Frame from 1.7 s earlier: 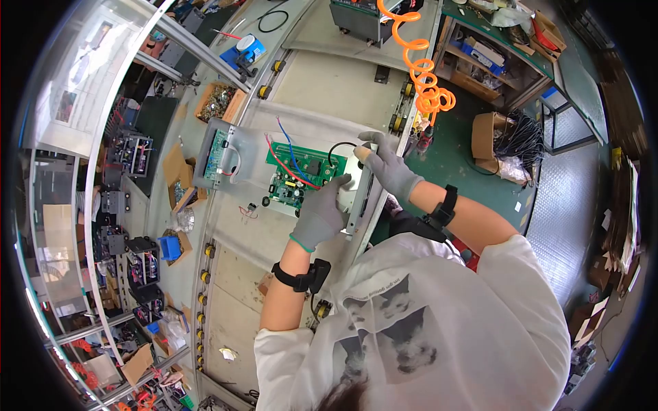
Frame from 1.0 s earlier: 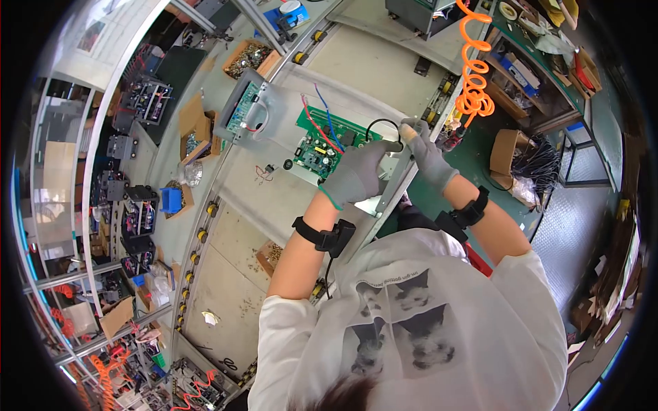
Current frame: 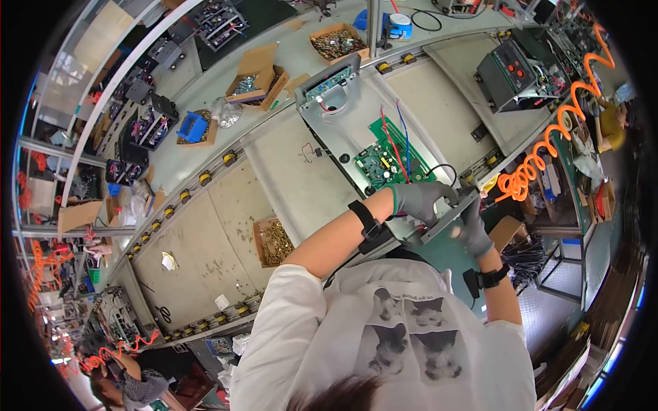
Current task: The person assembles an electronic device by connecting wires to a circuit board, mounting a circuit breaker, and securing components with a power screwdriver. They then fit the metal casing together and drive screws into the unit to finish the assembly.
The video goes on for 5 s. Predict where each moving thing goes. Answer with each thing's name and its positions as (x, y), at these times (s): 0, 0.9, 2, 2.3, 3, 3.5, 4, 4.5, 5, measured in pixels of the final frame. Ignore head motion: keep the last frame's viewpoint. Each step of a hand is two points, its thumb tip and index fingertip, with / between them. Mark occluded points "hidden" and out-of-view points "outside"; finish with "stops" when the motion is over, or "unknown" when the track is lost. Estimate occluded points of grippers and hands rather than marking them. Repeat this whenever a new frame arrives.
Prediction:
red and silver pneumatic screwdriver: (479, 205) (479, 205) (479, 205) (479, 205) (479, 205) (479, 205) (480, 205) (527, 235) (479, 290)
small metal screw: hidden hidden hidden (235, 291) (236, 274) (291, 267) hidden hidden hidden
left hand: (436, 231)/(454, 204) (417, 244)/(419, 203) (254, 280)/(248, 280) (246, 286)/(237, 289) (232, 275)/(232, 272) (283, 265)/(283, 260) (384, 288)/(387, 291) (432, 286)/(433, 285) (461, 292)/(458, 273)
right hand: (447, 231)/(470, 183) (452, 215)/(466, 182) (435, 217)/(428, 198) (438, 215)/(431, 197) (437, 214)/(424, 189) (481, 243)/(493, 230) (466, 205)/(473, 198) (524, 231)/(523, 220) (496, 315)/(488, 300)

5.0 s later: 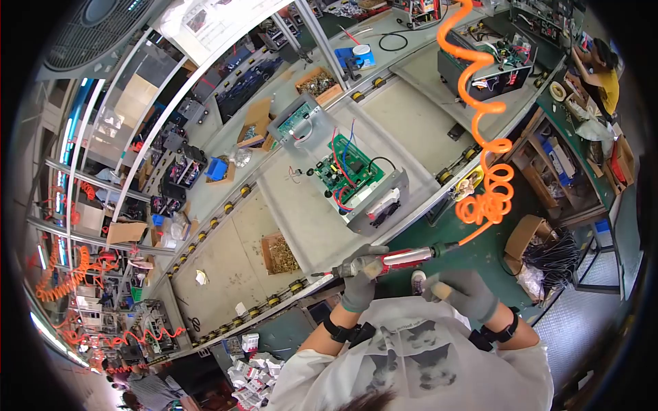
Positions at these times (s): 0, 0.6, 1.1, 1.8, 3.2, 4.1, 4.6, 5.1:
red and silver pneumatic screwdriver: (393, 260) (433, 272) (451, 293) (448, 287) (432, 262) (398, 250) (393, 249) (412, 245)
small metal screw: hidden hidden (402, 261) (408, 256) hidden (404, 220) (398, 219) hidden
left hand: (377, 263)/(382, 249) (366, 260)/(375, 255) (387, 250)/(392, 247) (399, 247)/(403, 253) (350, 215)/(352, 196) (353, 203)/(351, 190) (372, 209)/(369, 198) (358, 205)/(356, 191)
right hand: (432, 294)/(427, 280) (438, 274)/(426, 274) (457, 293)/(456, 303) (457, 292)/(456, 301) (455, 258)/(444, 264) (415, 262)/(409, 267) (409, 266)/(405, 267) (434, 248)/(421, 243)

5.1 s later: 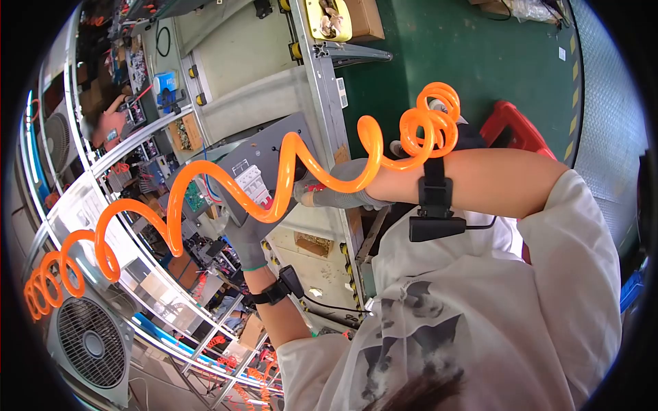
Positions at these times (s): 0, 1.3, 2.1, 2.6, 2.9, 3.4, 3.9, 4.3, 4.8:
red and silver pneumatic screwdriver: (314, 189) (307, 198) (309, 196) (353, 177) (360, 223) (359, 228) (351, 232) (325, 231) (306, 216)
small metal screw: hidden hidden hidden hidden (288, 232) (289, 242) (285, 245) (258, 236) (247, 221)
left hand: (254, 207)/(244, 198) (313, 247)/(305, 233) (284, 239)/(289, 230) (285, 233)/(292, 225) (273, 236)/(288, 226) (280, 242)/(292, 239) (275, 245)/(286, 235) (264, 246)/(281, 231) (252, 213)/(241, 211)
right hand: (302, 203)/(310, 185) (303, 221)/(343, 204) (305, 218)/(334, 190) (351, 202)/(373, 172) (358, 256)/(373, 215) (359, 259)/(374, 224) (348, 262)/(373, 232) (324, 261)/(346, 223) (308, 244)/(328, 216)

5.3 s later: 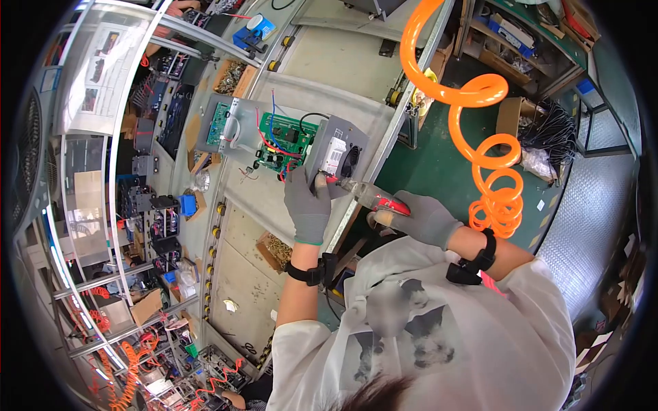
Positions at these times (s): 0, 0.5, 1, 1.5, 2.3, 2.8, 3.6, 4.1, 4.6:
red and silver pneumatic screwdriver: (382, 201) (377, 198) (377, 194) (395, 195) (432, 104) (416, 122) hidden hidden hidden
red and blue wire pair: (265, 130) (265, 130) (265, 130) (265, 130) (265, 130) (265, 130) (229, 148) (272, 130) (274, 155)
left hand: (323, 176)/(306, 168) (322, 176)/(301, 156) (323, 174)/(303, 155) (320, 172)/(309, 165) (301, 255)/(288, 247) (307, 272)/(298, 265) (280, 238)/(279, 229) (317, 181)/(324, 180) (322, 182)/(329, 187)
right hand: (381, 216)/(399, 213) (375, 213)/(397, 212) (376, 213)/(393, 203) (395, 221)/(412, 192) (431, 120)/(436, 106) (405, 115)/(409, 111) (227, 155)/(217, 158) (267, 125)/(264, 124) (268, 159)/(274, 152)

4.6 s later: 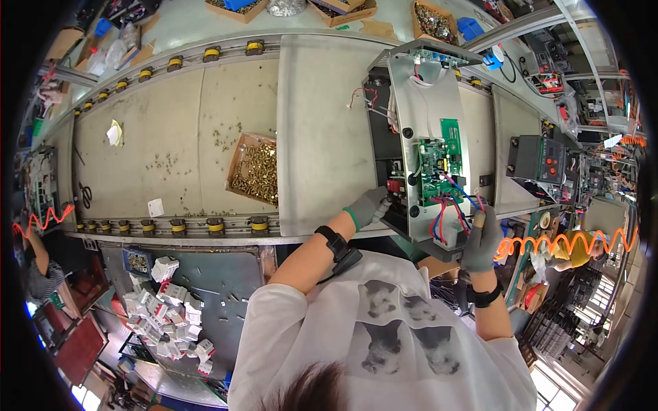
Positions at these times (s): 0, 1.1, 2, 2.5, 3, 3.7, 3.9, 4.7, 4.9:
red and blue wire pair: (469, 199) (478, 196) (478, 196) (478, 193) (477, 193) (476, 196) (478, 196) (486, 152) (486, 152)
black wire with white connector: (389, 195) (377, 158) (409, 181) (413, 176) (413, 175) (428, 157) (416, 159) (411, 172) (423, 168)
left hand: (385, 193)/(388, 206) (382, 155)/(385, 162) (406, 181)/(407, 177) (407, 181)/(410, 178) (408, 183)/(409, 169) (428, 156)/(429, 146) (413, 143)/(413, 134) (396, 178)/(394, 170) (406, 200)/(400, 194)
right hand: (480, 214)/(478, 209) (485, 210)/(481, 207) (485, 211)/(481, 207) (485, 208)/(480, 206) (485, 210)/(482, 208) (490, 211)/(484, 205) (489, 211)/(485, 204) (421, 173)/(416, 166) (423, 168)/(421, 165)

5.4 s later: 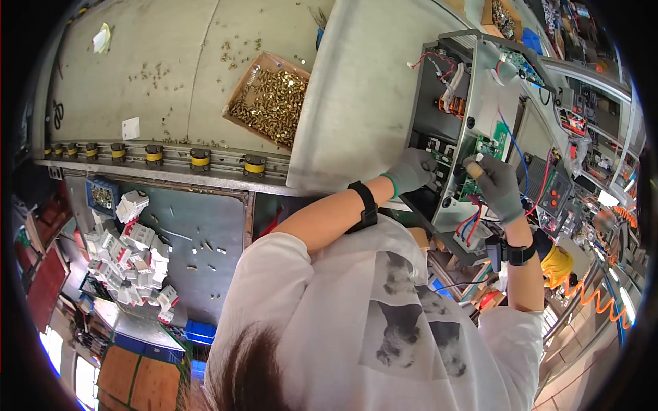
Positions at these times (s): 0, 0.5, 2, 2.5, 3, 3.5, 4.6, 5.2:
black wire with white connector: (469, 163) (466, 159) (476, 169) (478, 176) (475, 150) (472, 149) (486, 144) (486, 144)
left hand: (430, 174)/(431, 170) (432, 180)/(430, 176) (443, 162)/(452, 148) (475, 172)/(476, 163) (443, 150)/(439, 136) (456, 159)/(460, 144) (464, 71)/(443, 55) (483, 79)/(482, 60)
right hand: (473, 167)/(471, 163) (469, 164)/(466, 160) (504, 179)/(496, 177) (485, 185)/(485, 178) (491, 151)/(493, 156) (485, 146)/(489, 150) (493, 227)/(503, 211) (497, 228)/(502, 217)

